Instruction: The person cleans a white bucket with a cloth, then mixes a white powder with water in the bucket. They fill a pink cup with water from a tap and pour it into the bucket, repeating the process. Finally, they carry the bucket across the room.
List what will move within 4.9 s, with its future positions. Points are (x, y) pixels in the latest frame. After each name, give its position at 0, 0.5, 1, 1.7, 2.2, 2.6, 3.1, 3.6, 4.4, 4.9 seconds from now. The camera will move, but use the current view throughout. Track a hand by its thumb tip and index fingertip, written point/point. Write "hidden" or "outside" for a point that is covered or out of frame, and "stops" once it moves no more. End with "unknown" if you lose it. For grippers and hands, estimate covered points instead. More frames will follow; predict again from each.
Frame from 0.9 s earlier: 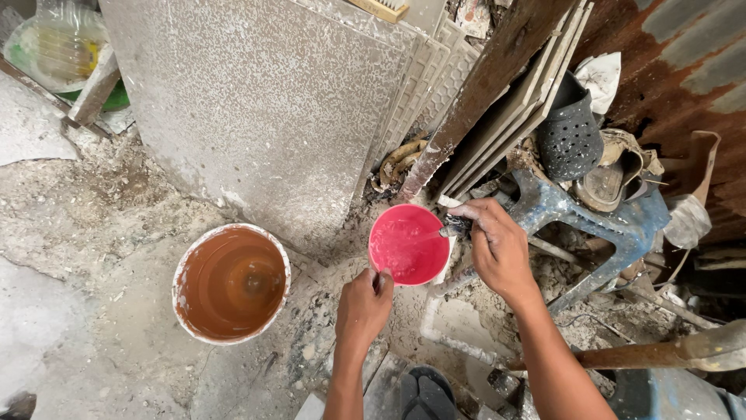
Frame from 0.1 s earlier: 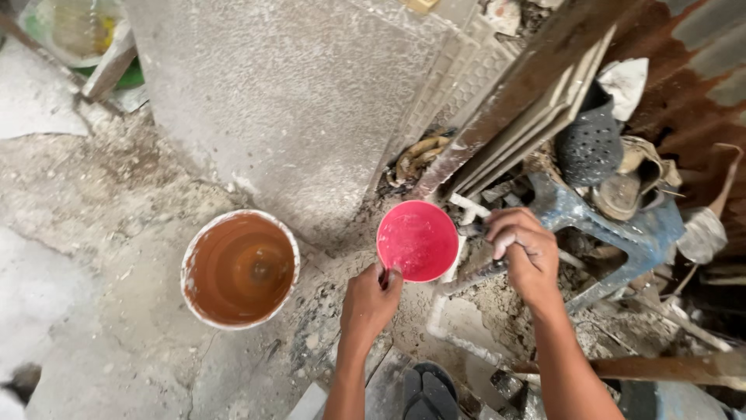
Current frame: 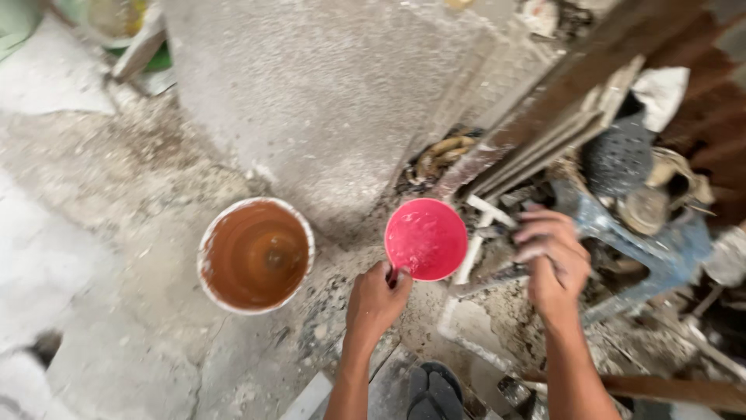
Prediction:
pink plastic cup with handle: (425, 239) (263, 259) (189, 274) outside outside outside outside outside hidden hidden
white-rimmed bucket with orange interior: (256, 255) (256, 255) (256, 255) (256, 255) (256, 255) (244, 252) (250, 268) (122, 371) hidden hidden
left hand: (405, 273)/(398, 287) (280, 289)/(267, 298) (219, 299)/(210, 300) (343, 61)/(362, 23) (384, 8)/outside (206, 248)/(200, 247) (215, 280)/(202, 276) outside unknown
right hand: (540, 246)/(519, 259) (339, 267)/(331, 265) (302, 265)/(299, 261) (436, 274)/(420, 266) (410, 275)/(395, 270) (295, 235)/(300, 240) (275, 236)/(292, 242) (239, 280)/(268, 278) unknown

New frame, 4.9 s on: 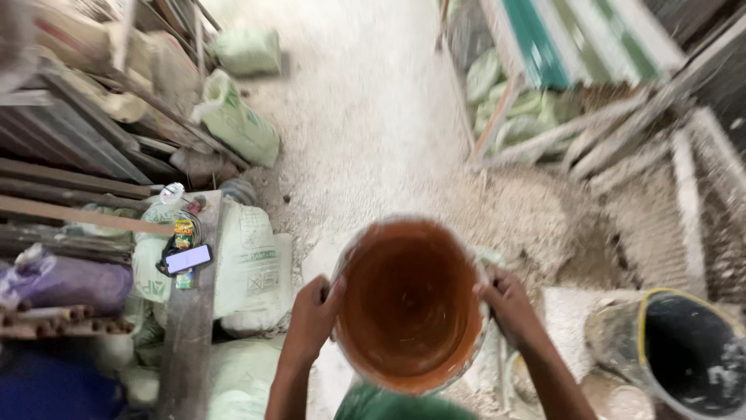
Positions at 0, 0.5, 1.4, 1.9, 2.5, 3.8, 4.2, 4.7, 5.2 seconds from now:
white-rimmed bucket with orange interior: (408, 303) (390, 121) outside outside outside outside outside outside outside
left hand: (341, 281)/(331, 307) (341, 109)/(333, 119) outside outside outside outside outside outside outside
right hand: (475, 289)/(483, 293) (440, 117)/(448, 118) outside outside outside outside outside outside outside

